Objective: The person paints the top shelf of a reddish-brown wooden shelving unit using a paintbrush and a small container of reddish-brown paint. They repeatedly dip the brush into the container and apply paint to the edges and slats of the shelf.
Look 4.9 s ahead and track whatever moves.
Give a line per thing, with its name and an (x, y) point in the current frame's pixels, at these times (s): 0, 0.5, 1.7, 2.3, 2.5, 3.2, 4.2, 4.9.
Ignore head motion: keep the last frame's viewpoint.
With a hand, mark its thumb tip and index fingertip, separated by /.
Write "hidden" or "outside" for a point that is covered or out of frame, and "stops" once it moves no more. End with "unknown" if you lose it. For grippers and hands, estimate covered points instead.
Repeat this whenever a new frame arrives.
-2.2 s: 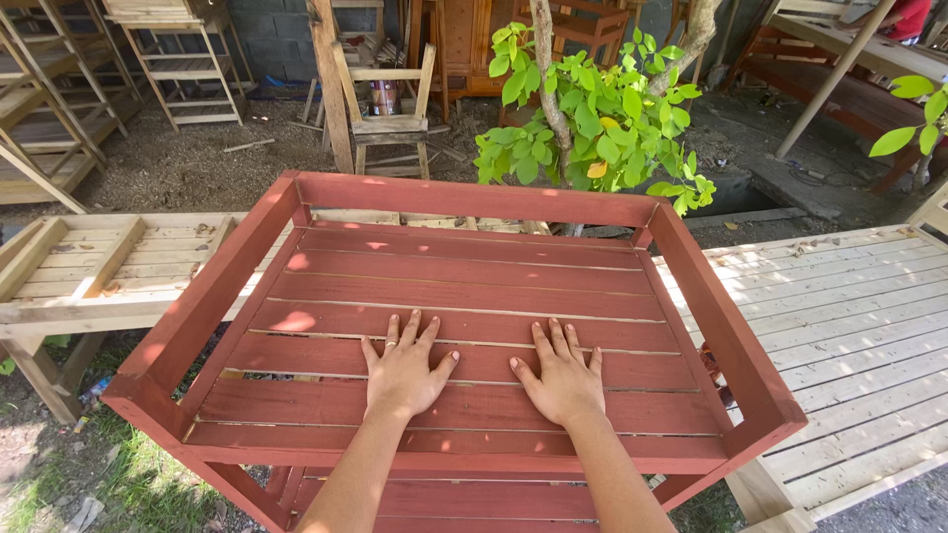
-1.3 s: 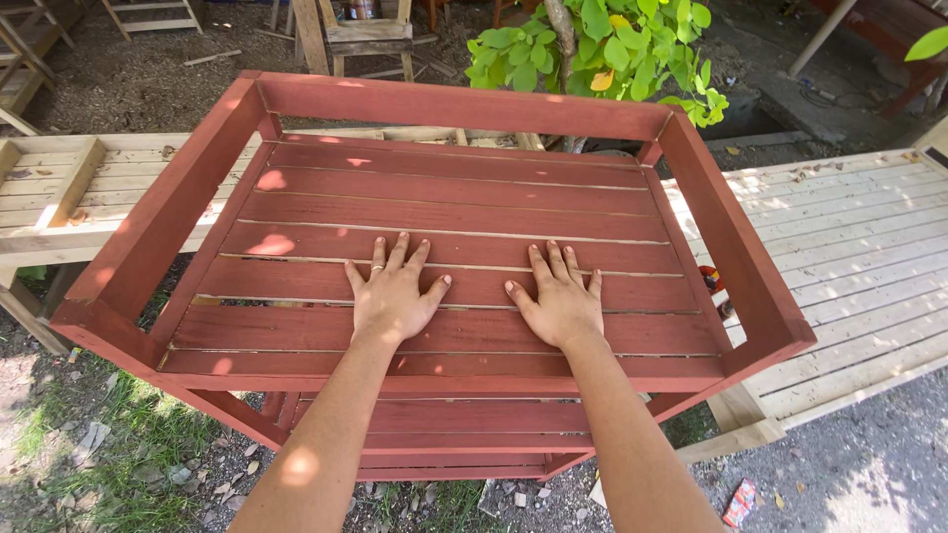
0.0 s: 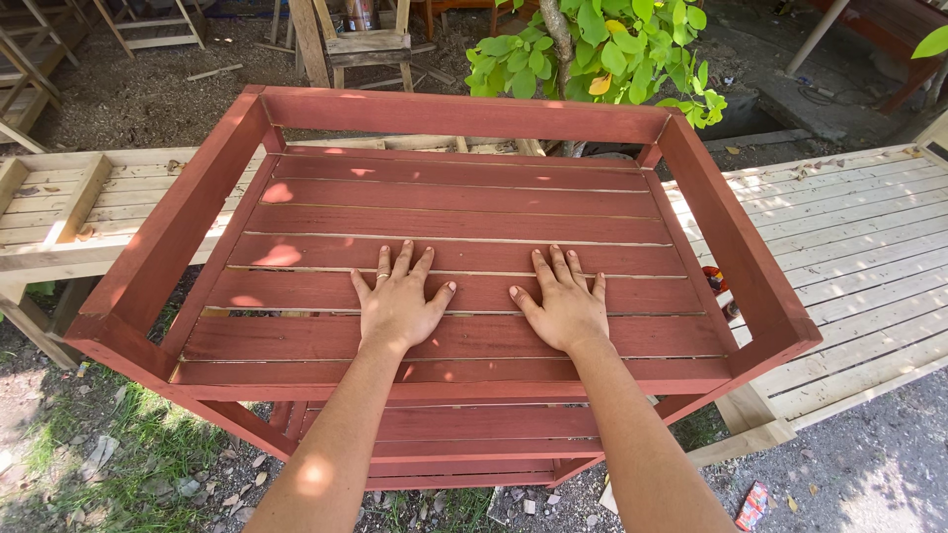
small reddish-brown paint container: (714, 280) (714, 280) (714, 280) (714, 280) (714, 280) (714, 280) (722, 274) (729, 256)
paintbrush with yellow and black handle: hidden hidden hidden hidden hidden (719, 275) (719, 275) (727, 256)
left hand: (452, 285)/(428, 250) (450, 284)/(427, 249) (481, 290)/(459, 247) (731, 330)/(700, 264) (894, 369)/(877, 290) (799, 306)/(793, 258) (722, 294)/(698, 257) (735, 275)/(708, 239)

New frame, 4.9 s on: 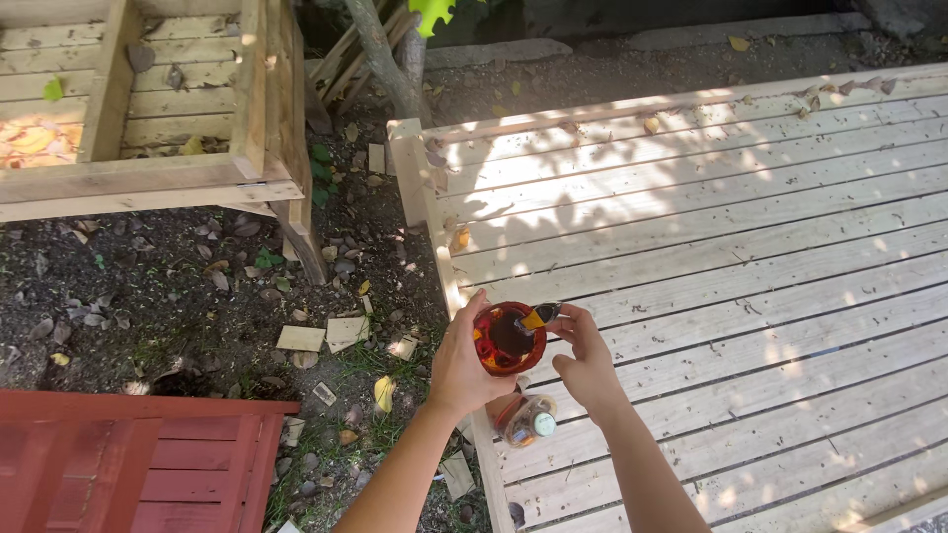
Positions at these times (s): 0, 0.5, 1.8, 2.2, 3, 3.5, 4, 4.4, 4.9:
small reddish-brown paint container: (508, 339) outside hidden hidden hidden hidden hidden hidden hidden
paintbrush with yellow and black handle: (532, 320) (401, 524) hidden hidden hidden hidden hidden hidden hidden
left hand: (517, 379)/(479, 293) outside/(252, 451) unknown
right hand: (559, 365)/(554, 310) outside/(416, 446) unknown

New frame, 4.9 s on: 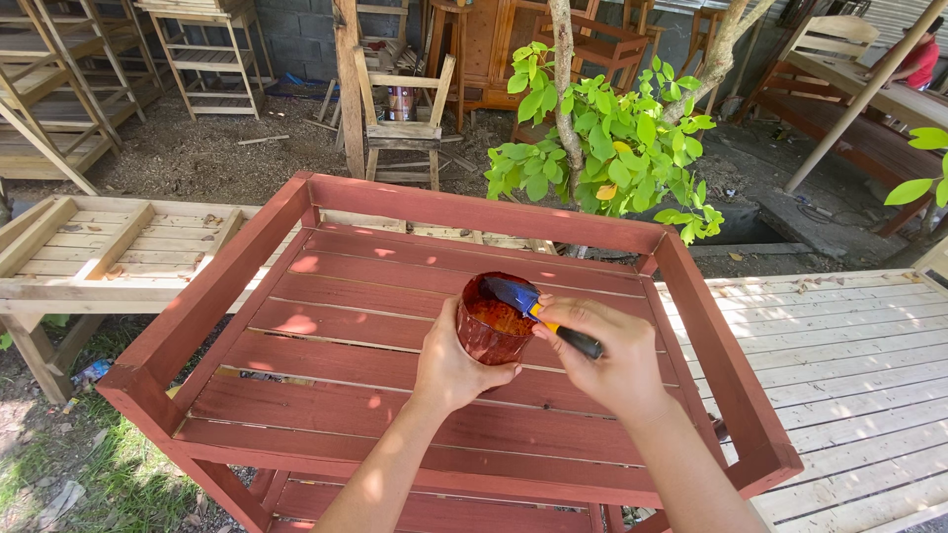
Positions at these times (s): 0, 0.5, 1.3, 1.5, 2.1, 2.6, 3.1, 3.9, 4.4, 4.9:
small reddish-brown paint container: (495, 320) (509, 324) (517, 343) (515, 336) (516, 340) (523, 344) (543, 350) (691, 395) (697, 399) (670, 381)
paintbrush with yellow and black handle: (539, 312) (562, 286) (565, 301) (577, 300) (566, 332) (562, 331) (608, 332) (789, 351) (772, 355) (778, 345)
left hand: (519, 369)/(477, 304) (519, 374)/(484, 294) (526, 398)/(497, 310) (529, 390)/(492, 315) (534, 392)/(501, 326) (541, 392)/(513, 330) (550, 408)/(521, 329) (705, 455)/(658, 359) (718, 459)/(674, 367) (687, 444)/(640, 350)
right hand: (540, 331)/(544, 313) (580, 263)/(591, 253) (576, 277)/(590, 271) (591, 281)/(621, 261) (558, 346)/(583, 338) (558, 352)/(573, 340) (598, 343)/(605, 319) (792, 340)/(773, 351) (774, 343)/(763, 354) (782, 331)/(770, 343)

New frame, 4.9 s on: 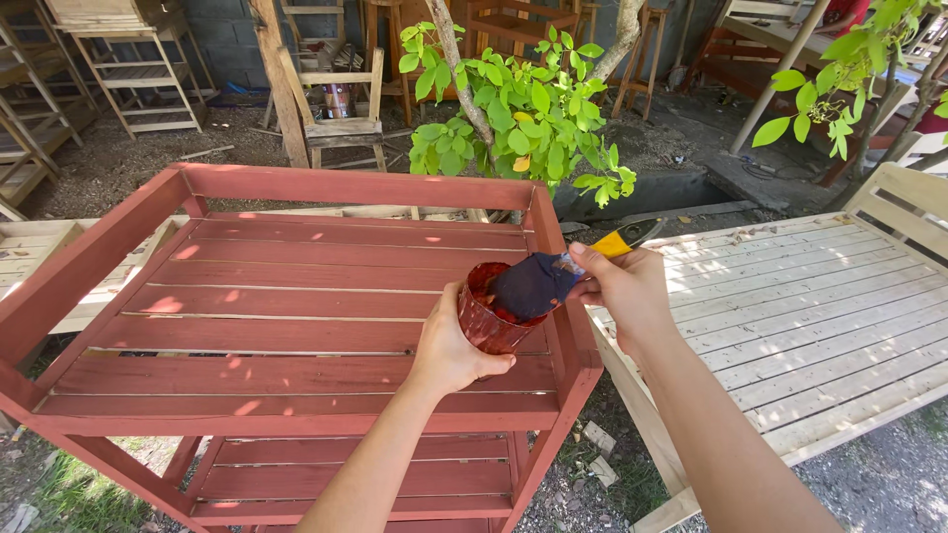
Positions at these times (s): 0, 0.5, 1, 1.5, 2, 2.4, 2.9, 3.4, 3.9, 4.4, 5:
small reddish-brown paint container: (498, 309) (493, 314) (486, 319) (497, 310) (514, 310) (516, 314) (505, 312) (468, 312) (458, 308) (460, 316) (450, 313)
paintbrush with yellow and black handle: (576, 262) (558, 260) (567, 290) (610, 261) (579, 269) (556, 273) (547, 268) (533, 247) (509, 257) (508, 261) (478, 280)
left hand: (511, 362)/(474, 286) (505, 361)/(469, 292) (497, 367)/(459, 298) (512, 359)/(469, 293) (520, 358)/(482, 288) (521, 361)/(491, 296) (516, 359)/(480, 295) (489, 360)/(440, 287) (475, 357)/(431, 285) (472, 367)/(430, 288) (473, 361)/(433, 298)
right hand: (575, 249)/(574, 262) (549, 251)/(550, 257) (561, 274)/(558, 292) (606, 247)/(606, 267) (564, 272)/(569, 266) (541, 283)/(570, 287) (532, 277)/(555, 271) (527, 238)/(527, 246) (508, 242)/(506, 256) (506, 246)/(507, 258) (471, 297)/(472, 280)

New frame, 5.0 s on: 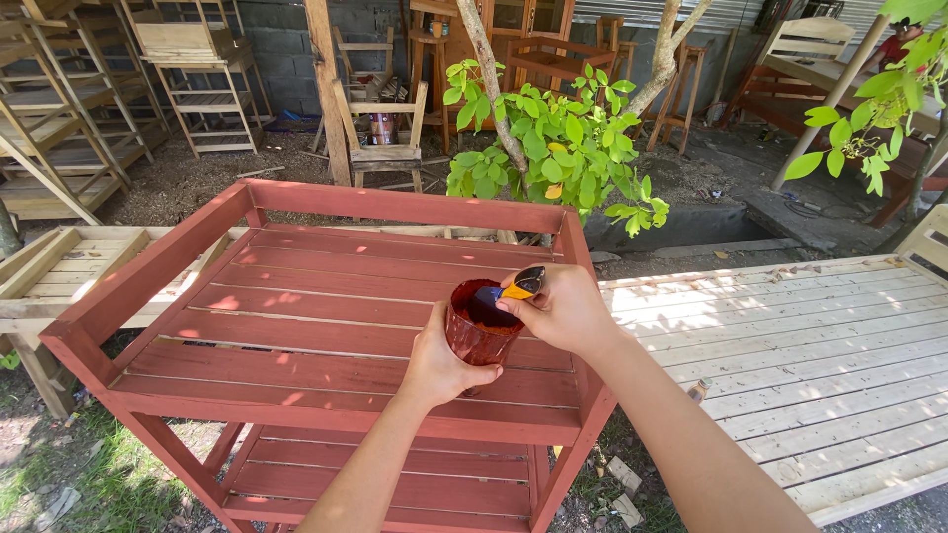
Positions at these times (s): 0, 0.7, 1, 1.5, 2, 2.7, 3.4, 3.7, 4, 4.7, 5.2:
small reddish-brown paint container: (481, 323) (476, 326) (474, 327) (463, 331) (471, 329) (472, 330) (487, 324) (505, 321) (523, 324) (528, 332) (535, 327)
paintbrush with yellow and black handle: (510, 292) (491, 306) (544, 279) (549, 294) (529, 300) (519, 291) (544, 269) (634, 263) (715, 302) (694, 330) (675, 303)
left hand: (500, 369)/(466, 308) (497, 373)/(461, 313) (491, 372)/(446, 305) (478, 374)/(437, 310) (486, 372)/(447, 307) (488, 375)/(445, 306) (505, 372)/(460, 305) (525, 368)/(482, 306) (543, 373)/(501, 311) (544, 381)/(505, 310) (554, 376)/(513, 312)
right hand: (503, 307)/(504, 292) (489, 319)/(493, 302) (538, 271)/(535, 281) (546, 282)/(548, 289) (522, 292)/(522, 299) (506, 293)/(512, 291) (532, 265)/(536, 272) (636, 248)/(634, 252) (723, 287)/(719, 294) (690, 321)/(692, 326) (670, 293)/(672, 298)

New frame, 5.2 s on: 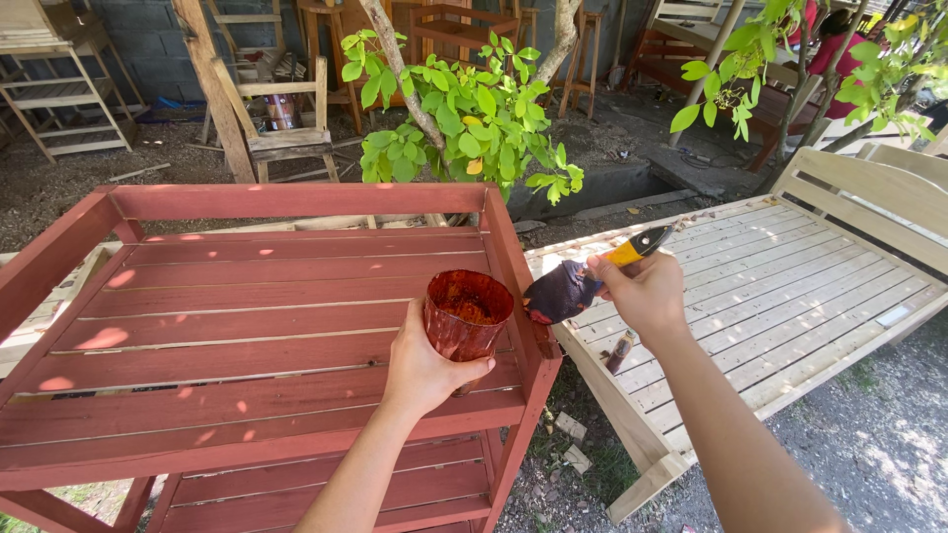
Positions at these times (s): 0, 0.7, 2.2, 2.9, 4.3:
small reddish-brown paint container: (467, 315) (469, 319) (458, 310) (454, 241) (456, 223)
paintbrush with yellow and black handle: (598, 271) (634, 311) (609, 279) (558, 210) (540, 156)
left hand: (492, 363)/(443, 303) (495, 365)/(445, 300) (478, 358)/(434, 297) (476, 275)/(430, 228) (480, 247)/(435, 219)
right hand: (593, 262)/(596, 266) (635, 297)/(634, 299) (608, 274)/(610, 273) (555, 203)/(556, 206) (539, 146)/(539, 152)

